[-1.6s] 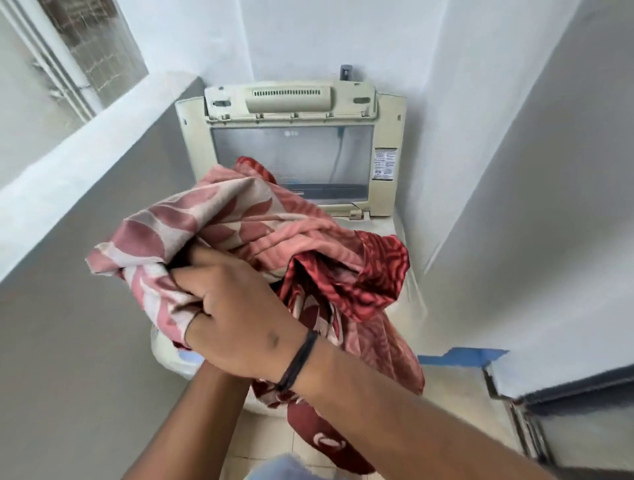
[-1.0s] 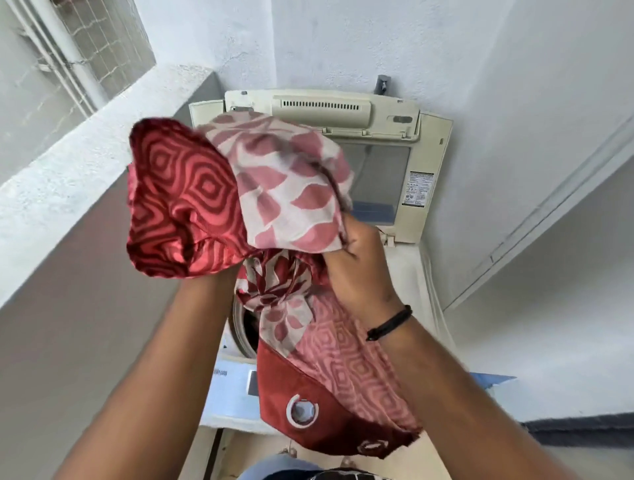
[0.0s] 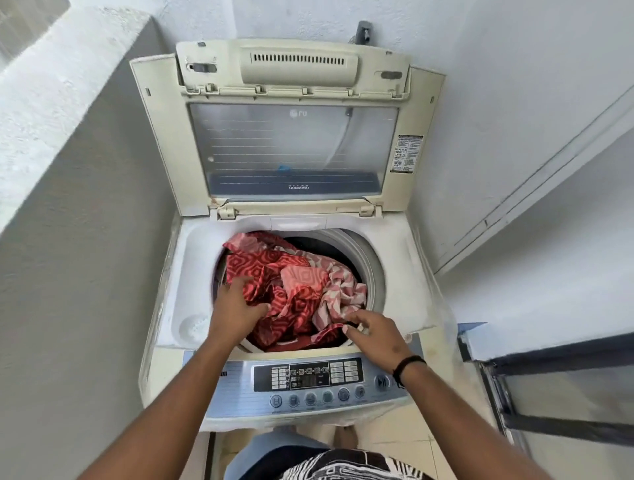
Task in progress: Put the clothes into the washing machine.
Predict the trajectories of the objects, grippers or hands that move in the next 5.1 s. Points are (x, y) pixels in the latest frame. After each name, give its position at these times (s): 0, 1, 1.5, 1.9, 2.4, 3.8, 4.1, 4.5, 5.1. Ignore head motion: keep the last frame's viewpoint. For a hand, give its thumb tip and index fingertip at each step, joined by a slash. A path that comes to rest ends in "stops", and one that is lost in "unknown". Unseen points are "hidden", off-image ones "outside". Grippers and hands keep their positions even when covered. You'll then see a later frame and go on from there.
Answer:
red and pink patterned curtains: (292, 289) (300, 295) (294, 302) (297, 299) (297, 301) (384, 441) hidden hidden hidden
left hand: (269, 307)/(250, 278) (288, 333)/(285, 276) (289, 334)/(290, 283) (279, 335)/(285, 279) (285, 325)/(289, 280) outside outside outside outside
right hand: (345, 328)/(342, 318) (293, 323)/(310, 280) (302, 336)/(304, 289) (303, 346)/(290, 286) (313, 335)/(297, 289) outside outside outside outside

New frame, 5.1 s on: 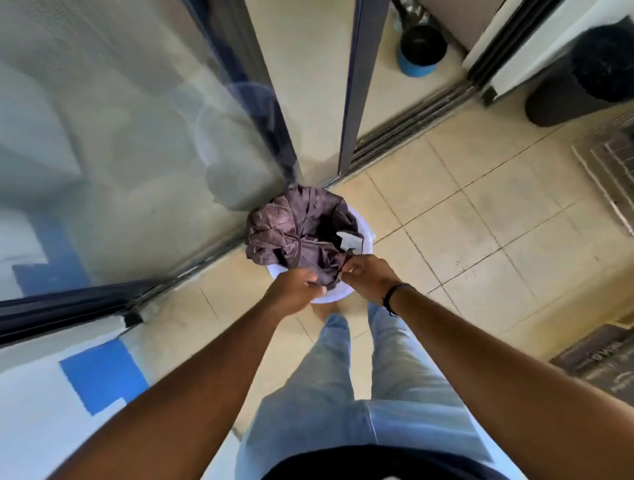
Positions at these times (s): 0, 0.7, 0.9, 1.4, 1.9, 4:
dark brown cloth: (302, 233) (301, 226) (300, 227) (291, 228) (290, 227) (290, 261)
left hand: (322, 289)/(316, 279) (309, 259)/(304, 258) (303, 258)/(305, 260) (297, 271)/(302, 274) (327, 273)/(336, 289) (200, 227)/(256, 220)
right hand: (343, 274)/(346, 276) (327, 276)/(327, 275) (330, 280)/(331, 278) (321, 269)/(323, 247) (328, 279)/(300, 236) (336, 227)/(321, 236)

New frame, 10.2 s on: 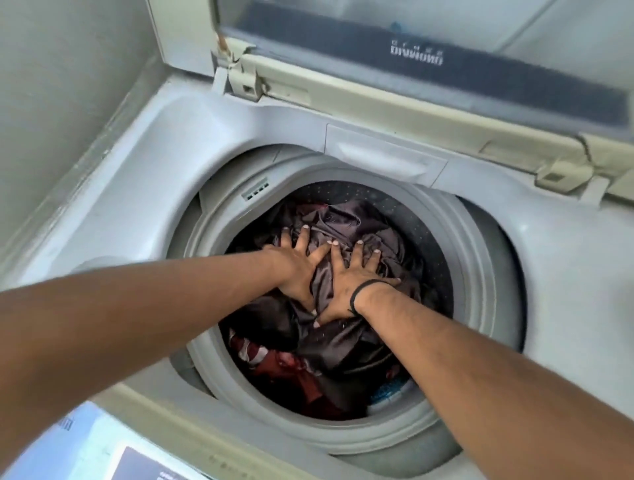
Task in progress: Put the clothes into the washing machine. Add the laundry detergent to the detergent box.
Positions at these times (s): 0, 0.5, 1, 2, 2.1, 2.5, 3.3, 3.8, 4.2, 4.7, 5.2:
dark brown cloth: (332, 292) (339, 288) (321, 283) (355, 318) stops
white detergent drawer: (383, 156) (383, 156) (383, 156) (383, 156) (383, 156) (383, 156) (383, 156) (381, 165) (377, 168) (371, 178) (372, 177)
left hand: (315, 314)/(327, 240) (276, 336)/(296, 296) (286, 301)/(320, 229) (321, 316)/(339, 270) (341, 303)/(346, 277) (384, 171)/(389, 183) (375, 139)/(366, 156) (378, 147)/(370, 157) (369, 155)/(363, 161) (354, 182)/(350, 187) (326, 155)/(294, 174)
right hand: (313, 325)/(336, 242) (330, 340)/(314, 293) (331, 313)/(323, 245) (324, 327)/(332, 292) (320, 321)/(336, 294) (373, 189)/(375, 153) (430, 172)/(430, 145) (418, 171)/(428, 147) (424, 175)/(420, 171) (411, 209)/(409, 207) (428, 155)/(437, 158)

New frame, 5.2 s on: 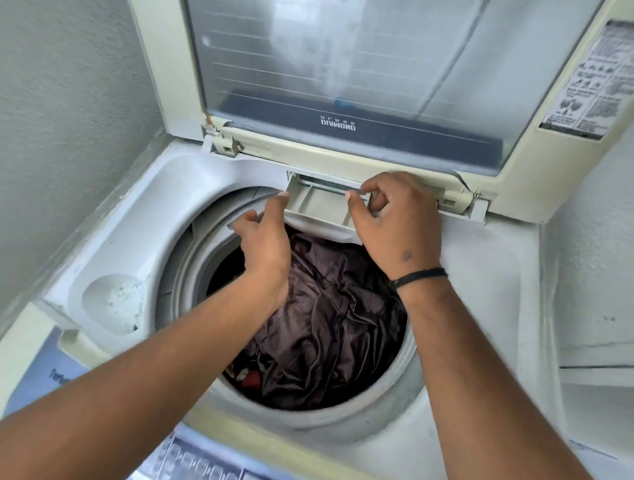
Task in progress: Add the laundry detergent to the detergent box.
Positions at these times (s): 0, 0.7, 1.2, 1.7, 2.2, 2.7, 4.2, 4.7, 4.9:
clear plastic detergent container: hidden outside outside outside outside hidden (161, 338) (261, 310) (286, 296)
pink plastic spoon: hidden hidden hidden hidden hidden hidden outside (32, 429) (214, 341)
left hand: (281, 192)/(263, 209) (130, 329)/(148, 345) unknown
right hand: (351, 190)/(360, 192) (256, 148)/(282, 271) unknown

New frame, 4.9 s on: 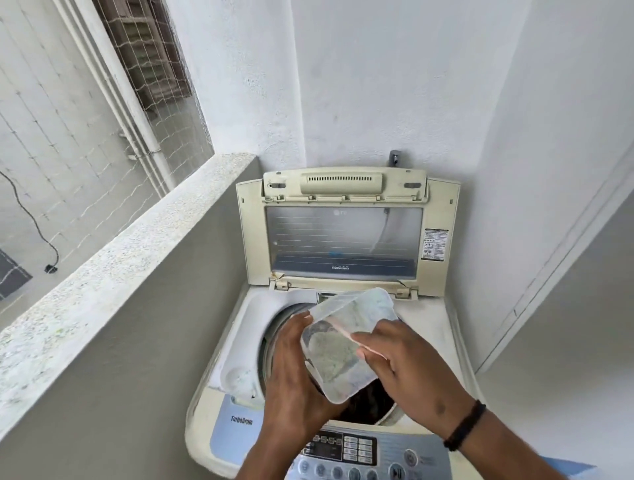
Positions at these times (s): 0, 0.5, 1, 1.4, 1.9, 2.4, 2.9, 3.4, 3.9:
clear plastic detergent container: (347, 341) (383, 326) (379, 322) (380, 321) (345, 327) (307, 325) (294, 318) (297, 338) (304, 340)
pink plastic spoon: (349, 336) (373, 349) (393, 321) (374, 347) (378, 330) (372, 301) (370, 276) (362, 302) (358, 307)
left hand: (363, 384)/(308, 316) (401, 362)/(348, 297) (398, 358)/(352, 296) (396, 354)/(346, 297) (374, 366)/(312, 314) (341, 357)/(270, 325) (325, 332)/(263, 318) (324, 353)/(265, 339) (331, 358)/(272, 343)
right hand: (359, 348)/(344, 331) (391, 355)/(372, 344) (412, 329)/(398, 318) (389, 345)/(382, 358) (400, 322)/(394, 329) (400, 289)/(391, 297) (391, 265)/(384, 270) (373, 293)/(368, 297) (365, 307)/(360, 302)

